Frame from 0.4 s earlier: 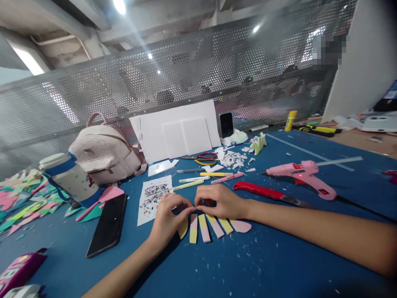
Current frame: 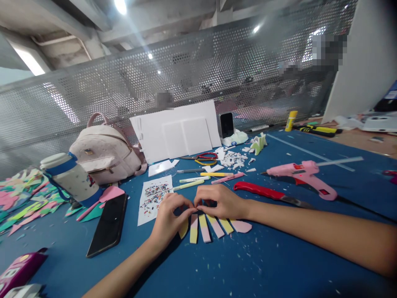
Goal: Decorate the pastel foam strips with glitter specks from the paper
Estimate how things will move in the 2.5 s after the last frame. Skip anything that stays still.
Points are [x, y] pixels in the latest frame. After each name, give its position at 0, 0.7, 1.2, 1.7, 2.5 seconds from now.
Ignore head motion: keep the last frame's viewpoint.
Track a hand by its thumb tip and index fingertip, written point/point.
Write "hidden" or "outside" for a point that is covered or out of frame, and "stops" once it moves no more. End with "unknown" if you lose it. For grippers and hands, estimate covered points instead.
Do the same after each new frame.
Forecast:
left hand: [196, 207]/[193, 211] [204, 223]/[204, 226] [198, 213]/[195, 220] [193, 205]/[191, 210] [193, 206]/[191, 210]
right hand: [200, 207]/[197, 209] [200, 195]/[200, 198] [206, 196]/[204, 197] [197, 195]/[202, 198] [197, 207]/[196, 207]

